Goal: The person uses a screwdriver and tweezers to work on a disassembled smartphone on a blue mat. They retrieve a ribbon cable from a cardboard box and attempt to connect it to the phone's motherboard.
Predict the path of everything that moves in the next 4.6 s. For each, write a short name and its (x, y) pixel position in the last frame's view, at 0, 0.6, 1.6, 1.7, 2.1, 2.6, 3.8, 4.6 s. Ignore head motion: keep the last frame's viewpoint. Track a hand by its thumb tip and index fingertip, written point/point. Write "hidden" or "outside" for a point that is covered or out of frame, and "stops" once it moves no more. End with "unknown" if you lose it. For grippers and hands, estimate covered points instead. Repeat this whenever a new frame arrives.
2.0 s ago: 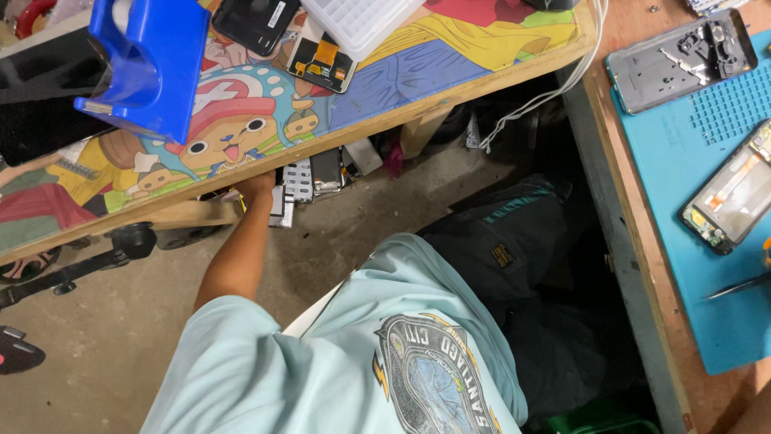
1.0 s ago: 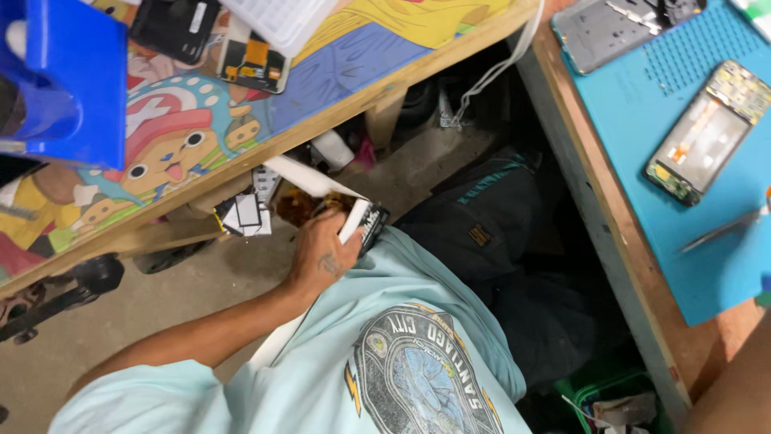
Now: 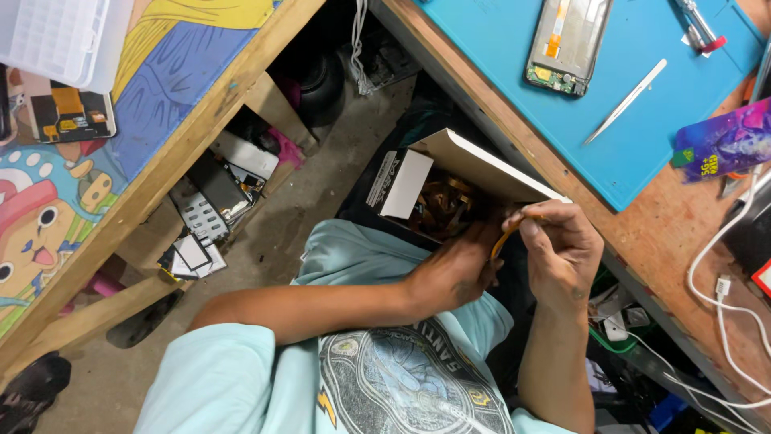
small cardboard box of ribbon cables: (452, 193) (454, 186) (435, 190) (430, 189) (409, 202) (464, 197) (485, 222) (496, 219)
orange ribbon cable: (504, 236) (480, 205) (443, 213) (443, 213) hidden hidden hidden hidden
orange flex cable with connector board: hidden hidden hidden hidden hidden hidden (465, 187) (492, 186)
left hand: (496, 266)/(505, 239) (395, 164)/(424, 130) (359, 178)/(395, 135) (346, 191)/(386, 145) (329, 211)/(350, 160) (403, 187)/(414, 154) (432, 206)/(448, 161) (476, 192)/(483, 182)
right hand: (528, 225)/(531, 216) (507, 198)/(518, 192) (487, 193)/(499, 180) (487, 188)/(500, 174) (422, 198)/(445, 152) (492, 247)/(515, 213) (549, 261)/(556, 254) (534, 226)/(539, 213)

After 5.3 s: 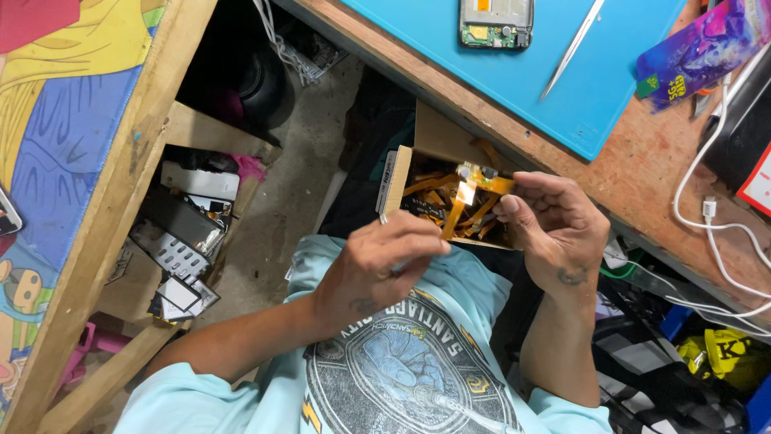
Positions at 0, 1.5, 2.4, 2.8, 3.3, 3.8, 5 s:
orange flex cable with connector board: (470, 187) (494, 203) (484, 202) (460, 189) (458, 184) (453, 186) (449, 184)
orange ribbon cable: hidden hidden hidden hidden hidden (456, 218) (478, 226)
left hand: (435, 260)/(445, 247) (497, 202)/(506, 189) (489, 157)/(482, 157) (469, 157)/(464, 151) (465, 156)/(461, 147) (461, 154)/(454, 147) (451, 159)/(449, 151)
right hand: (505, 200)/(516, 177) (497, 215)/(502, 213) (512, 210)/(508, 203) (489, 239)/(486, 217) (499, 220)/(500, 195) (477, 233)/(469, 220) (510, 246)/(499, 227)

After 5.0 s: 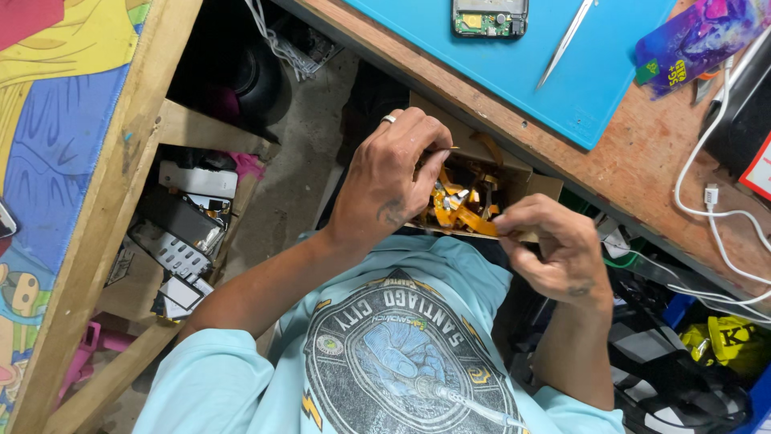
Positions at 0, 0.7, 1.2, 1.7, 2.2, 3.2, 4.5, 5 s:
orange ribbon cable: (477, 222) (507, 215) (474, 221) (478, 211) (483, 199) (492, 188) (486, 184) hidden
left hand: (445, 155)/(442, 147) (449, 168)/(448, 156) (457, 207)/(454, 200) (456, 193)/(446, 175) (484, 196)/(478, 163) (463, 164)/(464, 154) (477, 145)/(505, 121) (464, 154)/(495, 128)
right hand: (510, 242)/(498, 222) (553, 250)/(543, 222) (499, 242)/(500, 220) (479, 188)/(490, 179) (482, 213)/(487, 203) (507, 212)/(553, 187) (510, 198)/(521, 180) (503, 207)/(509, 197)

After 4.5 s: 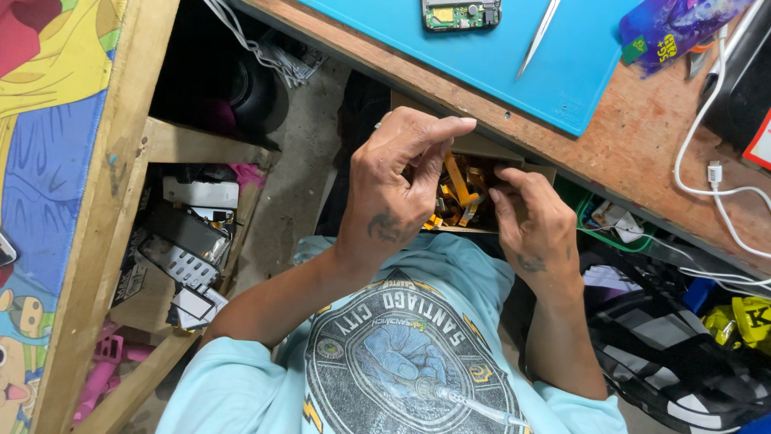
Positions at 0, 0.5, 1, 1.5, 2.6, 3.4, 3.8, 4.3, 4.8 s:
thin branched orange flex cable: hidden (485, 193) (505, 190) (492, 197) (517, 197) hidden hidden hidden hidden
left hand: (445, 143)/(469, 117) (436, 153)/(463, 125) (455, 179)/(468, 159) (458, 175)/(470, 161) (453, 171)/(470, 148) (447, 170)/(457, 150) (434, 156)/(446, 142) (430, 157)/(441, 142) (449, 173)/(463, 149)
right hand: (494, 193)/(503, 173) (488, 202)/(492, 192) (552, 217)/(559, 208) (533, 218)/(530, 204) (519, 213)/(529, 206) (497, 254)/(480, 233) (497, 197)/(498, 175) (487, 198)/(497, 171) (502, 199)/(510, 173)

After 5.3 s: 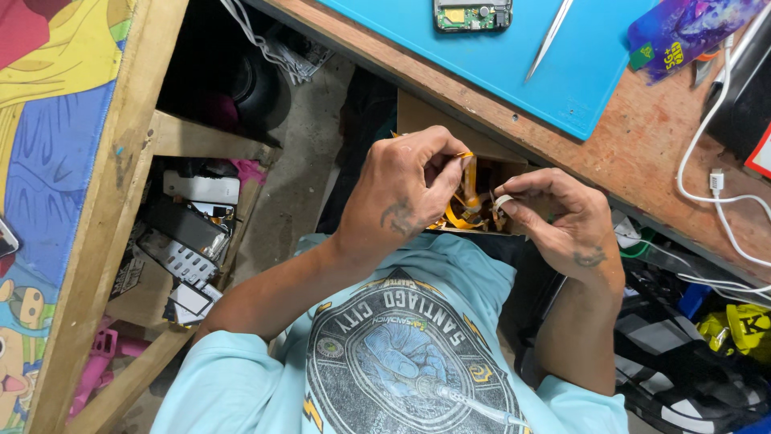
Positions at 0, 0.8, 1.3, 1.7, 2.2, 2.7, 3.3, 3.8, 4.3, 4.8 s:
orange ribbon cable: (471, 181) (485, 187) (512, 209) (483, 196) hidden hidden hidden hidden hidden hidden
orange ribbon cable: hidden hidden hidden hidden (496, 198) (542, 193) (534, 223) (441, 208) hidden hidden
left hand: (465, 162)/(462, 158) (474, 174)/(487, 153) (470, 162)/(478, 140) (463, 150)/(467, 129) (455, 152)/(468, 129) (462, 157)/(473, 133) (477, 179)/(491, 162) (459, 159)/(470, 140) (452, 149)/(460, 134) (459, 154)/(465, 139)
right hand: (505, 206)/(509, 188) (493, 207)/(499, 177) (497, 189)/(499, 173) (507, 185)/(516, 163) (506, 215)/(509, 184) (561, 192)/(552, 193) (599, 215)/(574, 216) (465, 205)/(451, 195) (520, 209)/(519, 183) (516, 208)/(524, 190)

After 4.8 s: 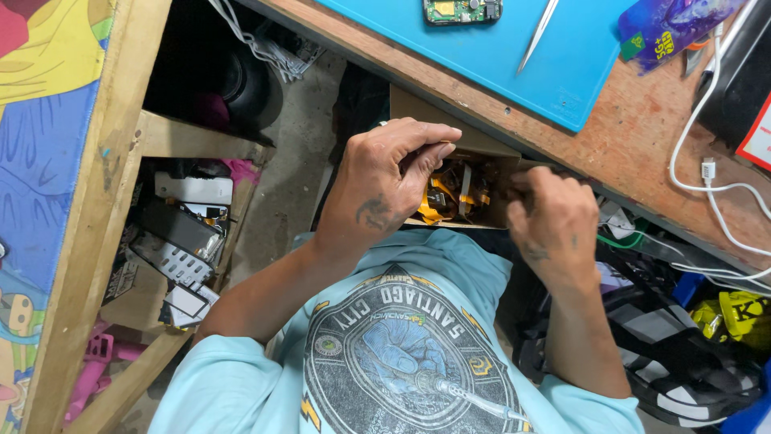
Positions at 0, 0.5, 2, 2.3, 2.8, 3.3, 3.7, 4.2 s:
long orange ribbon cable: hidden hidden (486, 184) (503, 188) (518, 177) (508, 207) (483, 181) (493, 178)
left hand: (449, 147)/(455, 131) (459, 165)/(471, 149) (444, 150)/(450, 134) (451, 157)/(460, 141) (465, 174)/(477, 155) (478, 173)/(493, 158) (476, 169)/(464, 175) (466, 153)/(463, 154)
right hand: (511, 201)/(519, 182) (534, 176)/(549, 167) (486, 208)/(503, 178) (509, 205)/(518, 177) (536, 203)/(536, 172) (519, 206)/(493, 180) (533, 200)/(518, 164) (586, 201)/(520, 217)

